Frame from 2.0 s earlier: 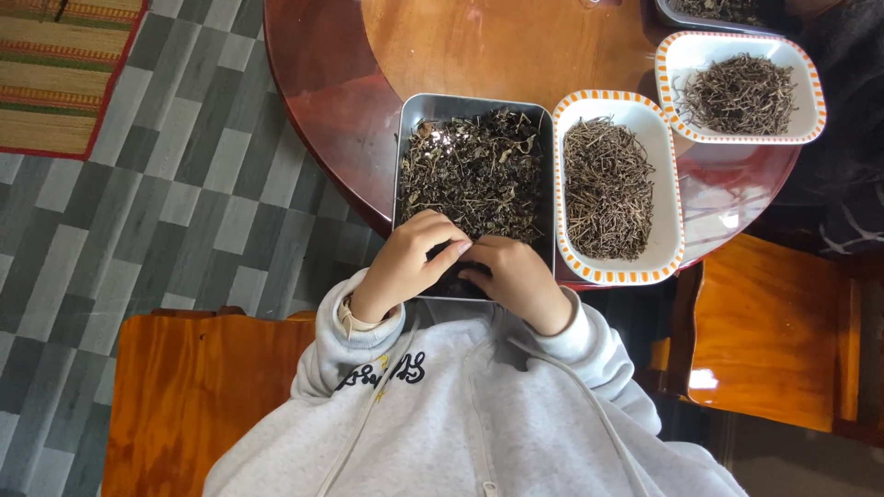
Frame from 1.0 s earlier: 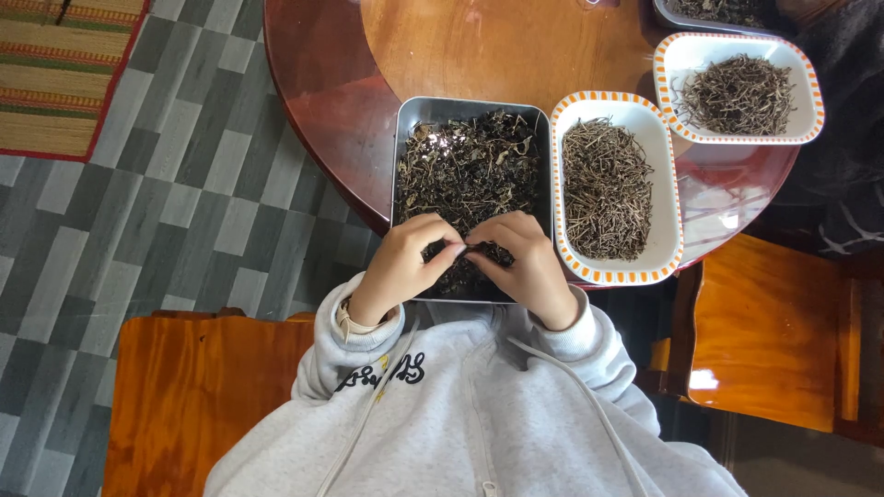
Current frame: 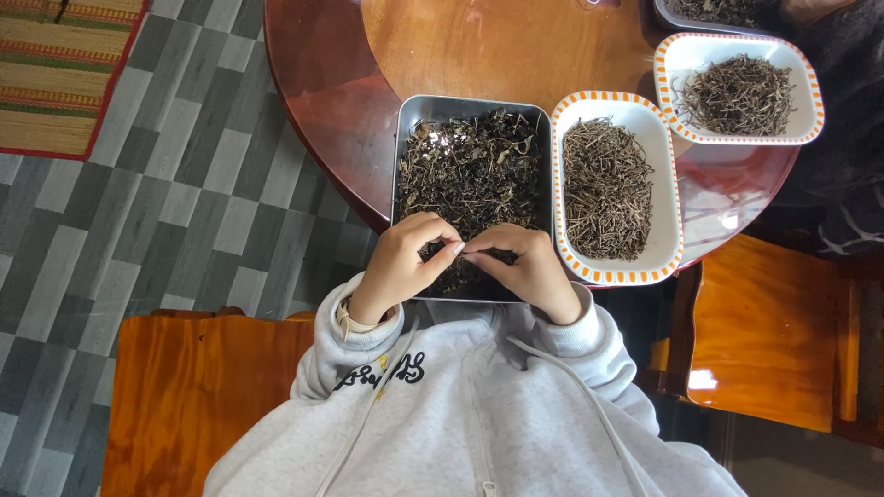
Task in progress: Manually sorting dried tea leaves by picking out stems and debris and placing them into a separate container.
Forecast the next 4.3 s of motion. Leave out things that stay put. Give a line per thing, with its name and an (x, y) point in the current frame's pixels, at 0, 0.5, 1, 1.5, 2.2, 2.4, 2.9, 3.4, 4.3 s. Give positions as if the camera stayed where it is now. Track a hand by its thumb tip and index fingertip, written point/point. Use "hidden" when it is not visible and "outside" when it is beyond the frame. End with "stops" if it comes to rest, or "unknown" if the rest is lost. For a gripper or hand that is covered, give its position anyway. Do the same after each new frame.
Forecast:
left hand: (459, 242)/(456, 247) (457, 241)/(457, 246) (459, 247)/(459, 248) (456, 245)/(456, 249) (459, 245)/(454, 253) (458, 245)/(457, 250) (460, 242)/(459, 247) (460, 242)/(460, 245) (470, 268)/(465, 253)
right hand: (466, 256)/(461, 253) (469, 249)/(467, 242) (472, 249)/(472, 239) (471, 252)/(468, 232) (470, 259)/(474, 251) (464, 256)/(468, 233) (551, 205)/(556, 205) (477, 262)/(478, 255) (483, 244)/(487, 234)

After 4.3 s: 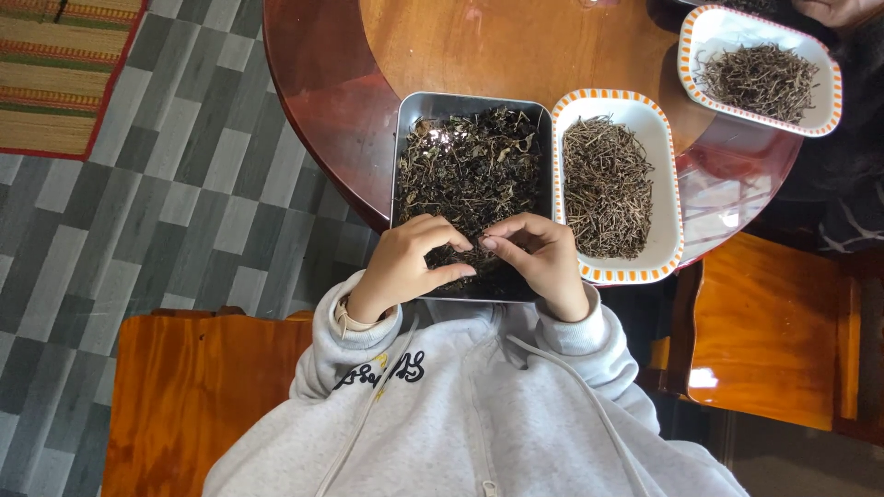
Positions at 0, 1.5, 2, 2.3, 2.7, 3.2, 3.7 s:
left hand: (471, 267)/(465, 252) (461, 248)/(462, 251) (451, 239)/(442, 256) (450, 240)/(440, 256) (453, 244)/(439, 257) (463, 247)/(463, 251) (463, 250)/(463, 253)
right hand: (483, 243)/(487, 232) (474, 241)/(475, 236) (475, 258)/(476, 249) (474, 254)/(476, 251) (483, 250)/(483, 240) (478, 257)/(477, 251) (476, 254)/(474, 245)

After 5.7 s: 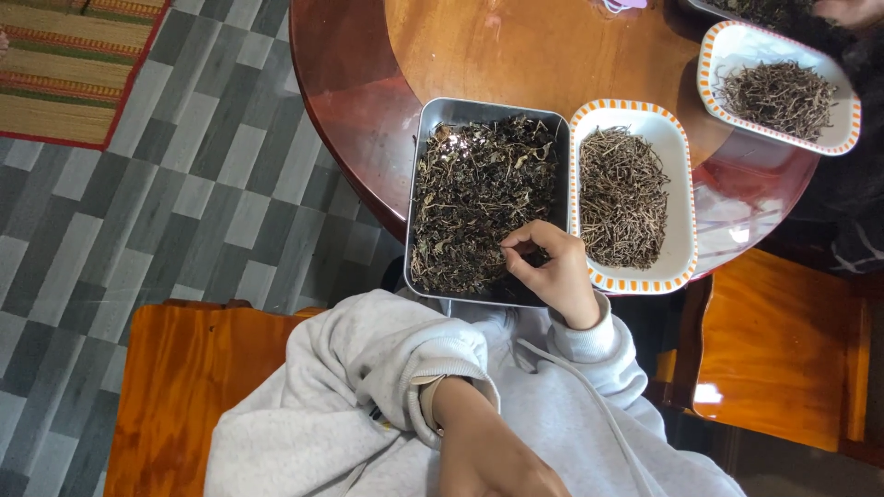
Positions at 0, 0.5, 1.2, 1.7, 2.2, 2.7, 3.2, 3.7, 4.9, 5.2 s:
right hand: (499, 249)/(503, 244) (500, 247)/(503, 242) (624, 213)/(626, 209) (518, 268)/(520, 226) (494, 252)/(505, 215) (522, 237)/(520, 221) (509, 241)/(509, 234) (495, 253)/(493, 249) (497, 246)/(499, 246) (501, 241)/(498, 235)

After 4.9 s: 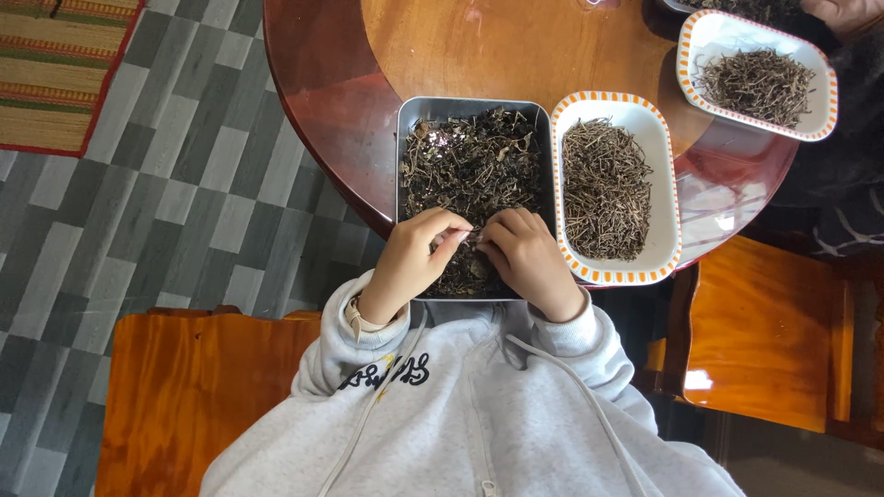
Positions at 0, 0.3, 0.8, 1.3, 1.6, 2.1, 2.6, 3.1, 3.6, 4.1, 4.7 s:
dried tea sprig with leaf: hidden (478, 236) (476, 254) (475, 262) (476, 266) (480, 252) (477, 255) (476, 258) (479, 257) hidden hidden
left hand: (463, 233)/(470, 232) (462, 240)/(466, 237) (466, 253)/(469, 251) (469, 267)/(472, 253) (467, 274)/(468, 260) (471, 259)/(476, 251) (470, 255)/(473, 252) (469, 256)/(469, 254) (472, 259)/(469, 255) (475, 253)/(472, 250) (476, 252)/(472, 256)
right hand: (485, 243)/(486, 243) (488, 238)/(485, 232) (481, 251)/(481, 244) (482, 267)/(481, 259) (483, 271)/(482, 261) (487, 251)/(488, 244) (481, 255)/(482, 248) (480, 261)/(481, 251) (478, 260)/(472, 253) (570, 214)/(571, 208) (517, 245)/(519, 230)

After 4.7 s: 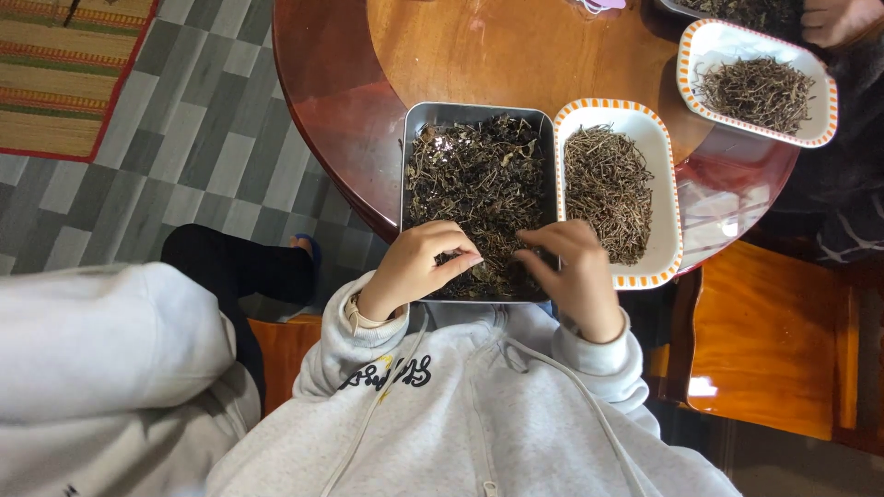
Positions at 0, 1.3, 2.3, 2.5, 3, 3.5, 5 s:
left hand: (478, 255)/(475, 259) (476, 258)/(477, 243) (469, 256)/(470, 257) (465, 243)/(472, 240) (470, 248)/(476, 246) (465, 243)/(468, 243) (472, 256)/(469, 256)
right hand: (519, 249)/(521, 234) (480, 256)/(480, 251) (482, 262)/(482, 253) (493, 250)/(492, 243) (487, 255)/(486, 250) (486, 253)/(483, 246) (481, 255)/(478, 246)

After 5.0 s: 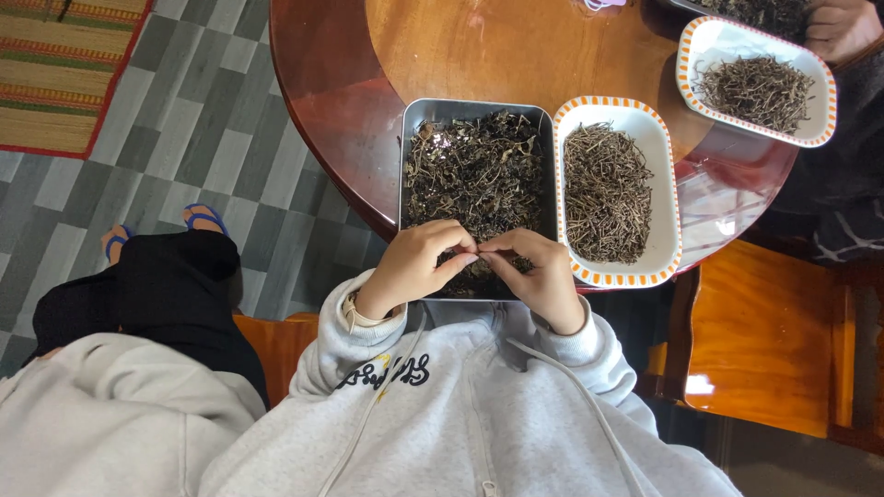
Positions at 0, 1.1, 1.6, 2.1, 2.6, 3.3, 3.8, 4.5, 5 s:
right hand: (481, 254)/(478, 245) (498, 252)/(496, 241) (492, 241)/(490, 235) (485, 249)/(484, 242) (489, 272)/(492, 263) (493, 248)/(488, 242) (496, 256)/(495, 238) (496, 275)/(502, 267) (492, 264)/(493, 258)

